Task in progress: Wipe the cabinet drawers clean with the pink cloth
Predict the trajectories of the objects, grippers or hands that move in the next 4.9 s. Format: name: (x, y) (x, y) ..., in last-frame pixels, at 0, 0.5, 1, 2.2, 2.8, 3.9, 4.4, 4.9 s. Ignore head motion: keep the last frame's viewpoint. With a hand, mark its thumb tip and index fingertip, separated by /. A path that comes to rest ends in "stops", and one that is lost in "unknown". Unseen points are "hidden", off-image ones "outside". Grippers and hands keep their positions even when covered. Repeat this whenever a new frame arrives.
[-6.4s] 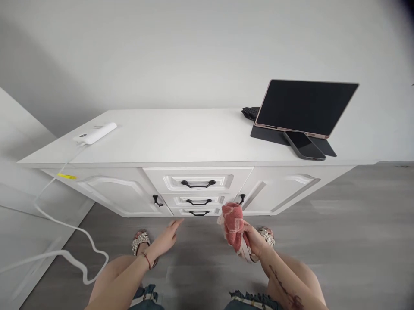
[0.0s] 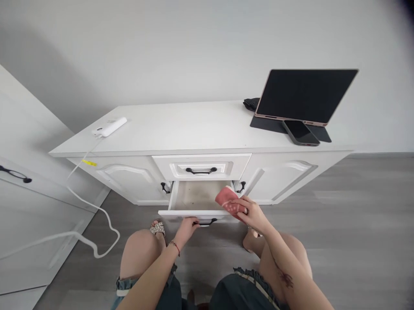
pink and white cloth: (230, 201) (206, 202) (175, 204) (234, 208) (227, 216) (219, 215) (218, 217) (212, 219)
left hand: (199, 225)/(201, 225) (198, 219)/(202, 221) (206, 228)/(205, 224) (196, 229)/(201, 213) stops
right hand: (239, 211)/(230, 203) (215, 212)/(207, 200) (182, 213)/(174, 205) (248, 218)/(234, 213) (227, 212)/(230, 212) (215, 218)/(220, 211) (212, 209)/(211, 212) (201, 213)/(205, 216)

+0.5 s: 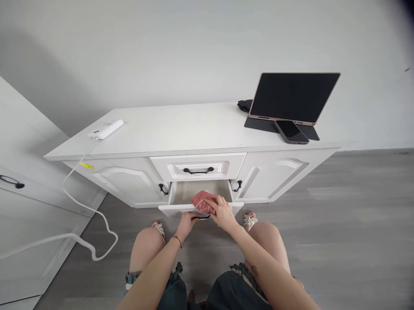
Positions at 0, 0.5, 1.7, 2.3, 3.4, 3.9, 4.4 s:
pink and white cloth: (204, 201) (174, 204) (231, 206) (225, 215) (217, 214) (216, 216) (210, 218)
left hand: (197, 218)/(200, 220) (204, 227)/(203, 223) (195, 229)/(199, 213) stops
right hand: (213, 211)/(205, 200) (181, 213)/(172, 205) (245, 215)/(232, 211) (225, 211)/(227, 211) (213, 217)/(218, 210) (210, 208)/(209, 211) (200, 212)/(204, 216)

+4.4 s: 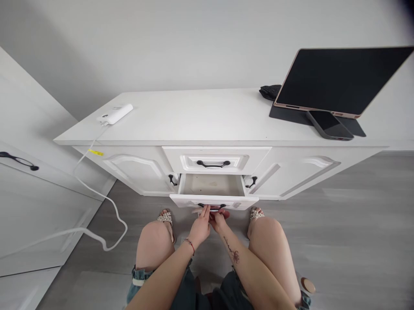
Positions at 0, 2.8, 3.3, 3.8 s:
pink and white cloth: (220, 213) (186, 208) (177, 208) (207, 201)
left hand: (206, 225)/(210, 205) (173, 212)/(172, 207) (174, 211)/(174, 205) (185, 210)/(187, 202)

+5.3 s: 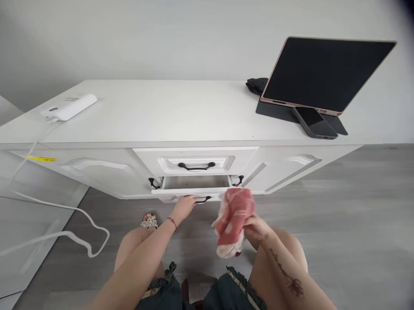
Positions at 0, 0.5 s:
pink and white cloth: (234, 220) (209, 227)
left hand: (194, 204)/(195, 206) (195, 190)/(196, 194)
right hand: (233, 226)/(227, 218) (208, 226)/(207, 215)

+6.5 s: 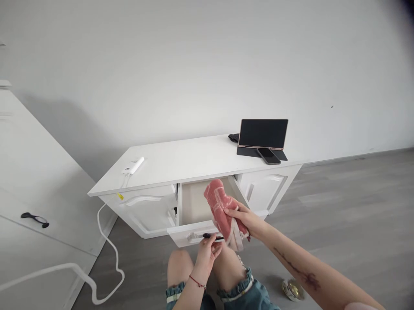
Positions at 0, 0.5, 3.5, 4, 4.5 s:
pink and white cloth: hidden (195, 208) (216, 194) (219, 213) (242, 211)

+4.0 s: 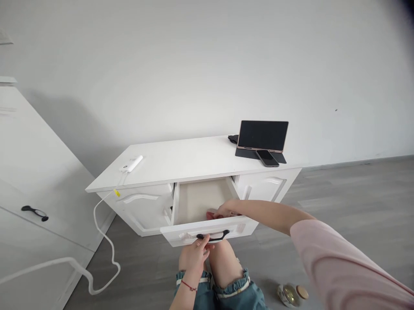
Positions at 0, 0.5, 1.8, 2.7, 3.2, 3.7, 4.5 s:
pink and white cloth: (214, 214) (236, 213) (193, 231) (236, 220) (208, 226) (176, 233) (239, 213)
white drawer with black handle: (206, 214) (205, 213) (209, 211) (208, 205) stops
left hand: (209, 237)/(208, 241) (209, 236)/(206, 244) (210, 232)/(208, 226) (208, 222)/(205, 230) (209, 225)/(208, 228) (180, 254)/(180, 255) (205, 228)/(206, 224)
right hand: (218, 217)/(217, 216) (257, 216)/(238, 211) (203, 240)/(193, 236) (242, 226)/(236, 223) unknown

